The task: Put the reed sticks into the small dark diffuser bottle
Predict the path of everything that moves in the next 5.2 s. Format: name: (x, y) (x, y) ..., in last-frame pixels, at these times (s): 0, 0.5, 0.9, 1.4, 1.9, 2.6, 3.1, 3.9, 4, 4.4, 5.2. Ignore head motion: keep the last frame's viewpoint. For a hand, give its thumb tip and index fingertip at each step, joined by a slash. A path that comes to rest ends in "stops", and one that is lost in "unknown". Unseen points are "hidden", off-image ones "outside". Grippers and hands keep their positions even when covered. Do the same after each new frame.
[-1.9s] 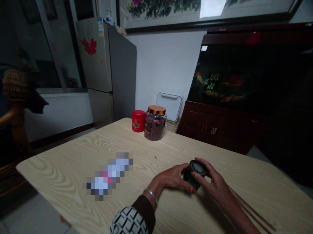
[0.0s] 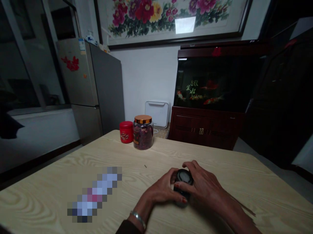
small dark diffuser bottle: (181, 194) (179, 188) (179, 188) (180, 189) (179, 188) (179, 189) (180, 188) (175, 178) stops
round dark bottle cap: (184, 176) (182, 176) (181, 176) (181, 176) (182, 176) (183, 175) (184, 173) (180, 209) stops
left hand: (186, 206)/(184, 174) (187, 202)/(186, 182) (187, 201)/(186, 180) (186, 200)/(185, 182) (187, 201)/(185, 181) (187, 200)/(185, 181) (187, 200)/(184, 179) (183, 186)/(177, 166) (183, 186)/(178, 167) (184, 186)/(179, 169) (185, 188)/(180, 170)
right hand: (179, 182)/(183, 173) (180, 181)/(180, 174) (179, 182)/(181, 172) (182, 183)/(177, 169) (181, 185)/(177, 162) (178, 185)/(177, 163) (189, 181)/(176, 168) (180, 221)/(182, 201) unknown

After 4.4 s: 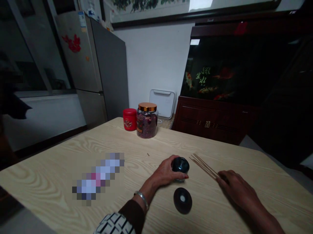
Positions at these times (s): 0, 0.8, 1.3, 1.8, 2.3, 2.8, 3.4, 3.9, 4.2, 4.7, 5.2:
thin reed stick: hidden (221, 137) (201, 137) (188, 139) stops
thin reed stick: hidden hidden hidden hidden hidden (218, 161) (217, 133) (193, 140) stops
right hand: (218, 176)/(217, 176) (218, 142)/(219, 143) (194, 143)/(196, 145) (206, 154)/(206, 157) (212, 175)/(211, 175) (215, 154)/(217, 157) (210, 137)/(210, 138) (188, 150)/(187, 152) (208, 166)/(209, 167) (210, 172)/(209, 172) (211, 165)/(214, 168)

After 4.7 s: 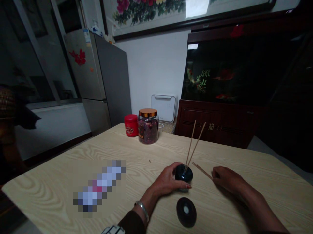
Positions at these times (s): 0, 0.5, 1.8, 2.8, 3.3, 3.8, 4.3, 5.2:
thin reed stick: hidden (225, 182) (196, 147) (196, 147) (196, 147) (196, 147) hidden hidden
thin reed stick: hidden hidden hidden hidden (244, 136) (205, 144) (198, 147) (198, 147)
right hand: (217, 180)/(215, 180) (217, 172)/(220, 175) (203, 160)/(205, 164) unknown

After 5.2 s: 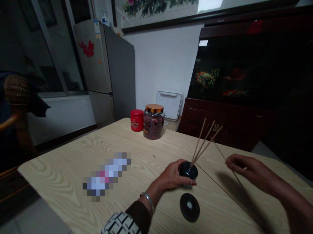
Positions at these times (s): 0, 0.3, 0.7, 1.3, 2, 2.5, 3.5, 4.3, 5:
small dark diffuser bottle: (188, 174) (188, 173) (187, 173) (187, 174) (188, 173) (188, 174) (188, 170) (197, 158) (197, 158)
thin reed stick: (230, 165) (259, 139) (220, 141) (205, 143) (205, 143) (205, 143) hidden hidden hidden
thin reed stick: (229, 195) (229, 195) (229, 195) (229, 195) (226, 151) (229, 137) hidden hidden hidden
bunch of reed sticks: hidden hidden hidden hidden hidden hidden (195, 141) (203, 128) (203, 128)
left hand: (197, 187)/(192, 166) (197, 187)/(192, 166) (197, 187)/(192, 166) (197, 186)/(192, 166) (197, 187)/(193, 167) (197, 187)/(192, 167) (195, 191)/(189, 159) (194, 170)/(192, 149) (224, 179)/(199, 98)
right hand: (228, 166)/(230, 168) (257, 141)/(260, 139) (214, 147)/(214, 146) (223, 178)/(224, 180) (227, 156)/(228, 159) (223, 144)/(224, 144) (189, 175)/(188, 162) (228, 159)/(223, 143) unknown

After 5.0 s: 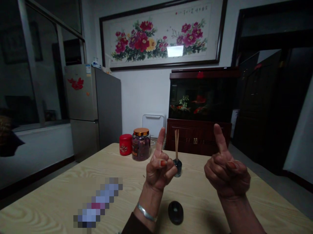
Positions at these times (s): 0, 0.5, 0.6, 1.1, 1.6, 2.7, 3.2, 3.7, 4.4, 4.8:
small dark diffuser bottle: (178, 168) (178, 168) (178, 168) (175, 171) (174, 186) (172, 184) (171, 184) stops
round dark bottle cap: (176, 213) (176, 213) (176, 213) (176, 213) (176, 213) (182, 187) (174, 170) (173, 173) (175, 174) (172, 173)
bunch of reed sticks: (177, 144) (177, 144) (177, 144) (178, 147) (198, 139) hidden hidden hidden (206, 202) (206, 202)
left hand: (167, 162)/(163, 130) (165, 158)/(167, 141) (168, 160)/(169, 153) (174, 184)/(170, 170) (182, 197)/(176, 178) (179, 195)/(175, 176) stops
right hand: (226, 160)/(214, 126) (206, 153)/(196, 139) (190, 155)/(186, 148) (172, 167)/(174, 163) (189, 148)/(187, 153) (177, 195)/(176, 178) (172, 173)/(177, 168) (170, 181)/(173, 163) (185, 165)/(186, 161) (173, 178)/(172, 167)

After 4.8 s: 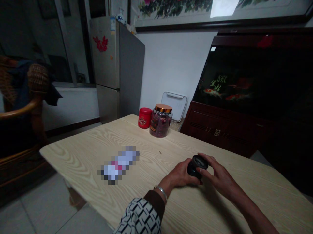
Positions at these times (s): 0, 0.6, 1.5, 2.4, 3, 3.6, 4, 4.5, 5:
small dark diffuser bottle: (194, 171) (202, 183) (229, 198) (199, 179) stops
round dark bottle cap: (200, 162) (207, 170) (233, 181) (208, 169) (207, 170) (208, 172) (207, 170) (206, 170) (224, 179)
right hand: (199, 167)/(197, 154) (207, 175)/(208, 163) outside/(310, 167) (196, 169)/(204, 167) (201, 171)/(203, 162) (205, 185)/(195, 155) (202, 183)/(195, 153) (214, 180)/(196, 165) (220, 183)/(218, 167)

